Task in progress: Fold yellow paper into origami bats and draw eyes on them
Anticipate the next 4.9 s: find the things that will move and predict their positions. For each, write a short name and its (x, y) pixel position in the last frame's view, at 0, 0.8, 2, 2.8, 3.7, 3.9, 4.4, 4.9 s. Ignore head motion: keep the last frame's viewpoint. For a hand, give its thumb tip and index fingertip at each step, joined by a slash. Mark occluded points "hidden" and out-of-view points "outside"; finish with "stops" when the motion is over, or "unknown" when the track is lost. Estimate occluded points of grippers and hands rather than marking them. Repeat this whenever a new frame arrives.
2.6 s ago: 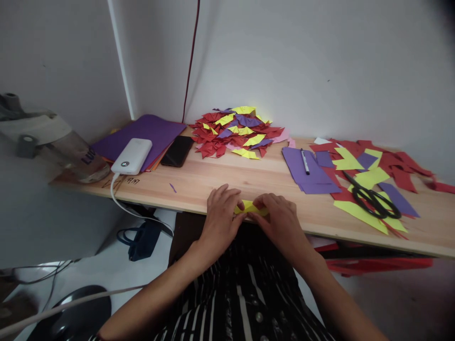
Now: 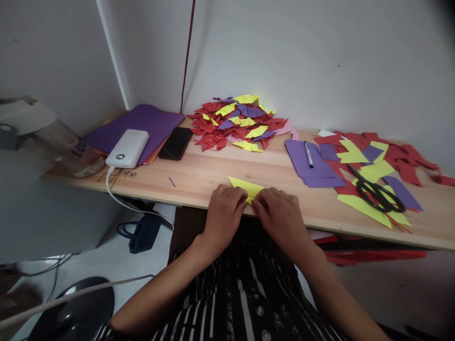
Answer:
left hand: (245, 202)/(247, 202) (247, 202)/(248, 201) (244, 216)/(253, 210) (245, 207)/(246, 203) (245, 206)/(244, 205) stops
right hand: (257, 201)/(258, 205) (256, 202)/(257, 207) (261, 206)/(256, 203) (262, 219)/(257, 204) (257, 208)/(254, 202) (255, 208)/(254, 210) stops

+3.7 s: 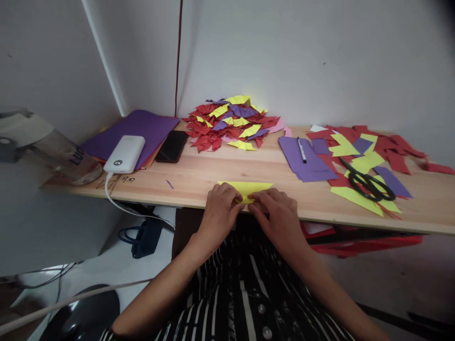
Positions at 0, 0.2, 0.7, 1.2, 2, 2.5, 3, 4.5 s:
left hand: (241, 204)/(241, 203) (242, 204)/(242, 205) (241, 203)/(240, 206) (241, 200)/(240, 205) (238, 213)/(247, 206) (235, 214)/(244, 206) (240, 214)/(244, 214) (238, 192)/(241, 191)
right hand: (254, 205)/(251, 199) (252, 205)/(250, 207) (253, 204)/(252, 208) (251, 202)/(254, 207) (251, 222)/(247, 203) (258, 224)/(252, 207) (253, 217)/(247, 208) (253, 192)/(255, 200)

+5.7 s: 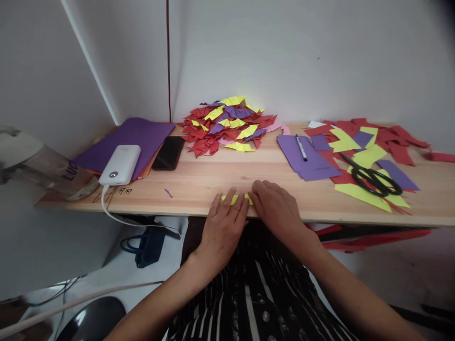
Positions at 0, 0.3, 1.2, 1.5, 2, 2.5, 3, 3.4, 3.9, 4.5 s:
folded yellow paper: (247, 199) (244, 199) (249, 199) (250, 200) (251, 202) (251, 201) (254, 203) (245, 209) (245, 162) (245, 163)
left hand: (244, 218)/(250, 201) (241, 221)/(247, 202) (240, 221)/(248, 201) (239, 222)/(248, 201) (234, 222)/(249, 205) (241, 226)/(249, 202) (239, 222)/(250, 204) (242, 221)/(252, 214) (245, 157)/(243, 162) (241, 158)/(239, 163)
right hand: (256, 193)/(256, 196) (246, 211)/(240, 193) (242, 226)/(242, 198) (242, 229)/(244, 200) (252, 234)/(252, 205) (251, 233)/(250, 205) (262, 236)/(259, 210) (256, 223)/(245, 209) (247, 152)/(255, 164) (248, 158)/(255, 169)

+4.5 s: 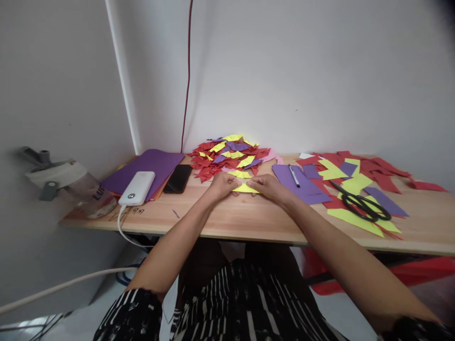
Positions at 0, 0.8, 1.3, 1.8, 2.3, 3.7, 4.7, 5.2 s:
right hand: (247, 184)/(254, 193) (246, 186)/(253, 193) (248, 184)/(257, 193) (244, 189)/(240, 181) (245, 186)/(246, 192) (246, 189)/(252, 196) stops

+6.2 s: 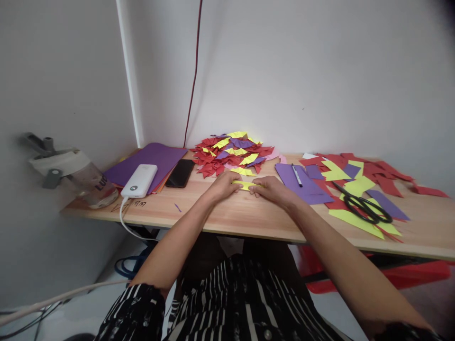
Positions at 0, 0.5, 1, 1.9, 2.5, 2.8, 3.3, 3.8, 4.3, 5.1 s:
folded yellow paper: (246, 186) (248, 187) (247, 186) (247, 185) (248, 184) (247, 184) (246, 181) (242, 176) (239, 186) (240, 185)
left hand: (242, 186)/(239, 190) (246, 183)/(244, 190) (244, 184)/(246, 187) (243, 181)/(240, 187) (246, 187)/(246, 189) (244, 186)/(238, 191) (241, 182)/(240, 183) (242, 176)/(240, 178) (246, 182)/(244, 178) (247, 180)/(241, 180)
right hand: (250, 188)/(253, 195) (252, 184)/(257, 194) (252, 184)/(252, 192) (254, 181)/(257, 189) (250, 188)/(253, 193) (250, 187)/(256, 194) (252, 184)/(254, 192) (248, 182)/(249, 195) (255, 176)/(250, 169) (251, 185)/(247, 182)

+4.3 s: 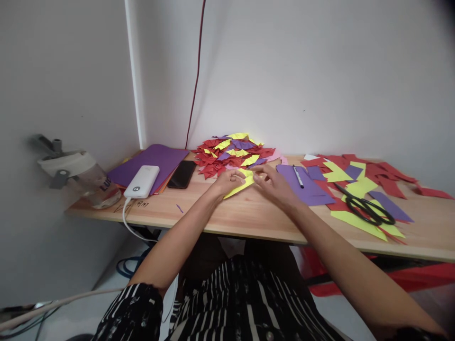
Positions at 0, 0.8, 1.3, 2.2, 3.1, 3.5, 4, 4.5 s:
right hand: (256, 177)/(251, 170) (252, 186)/(248, 183) (252, 187)/(245, 181) (251, 187)/(244, 182) (253, 183)/(255, 188) (252, 183)/(251, 186) (251, 183)/(248, 182) (253, 183)/(251, 190)

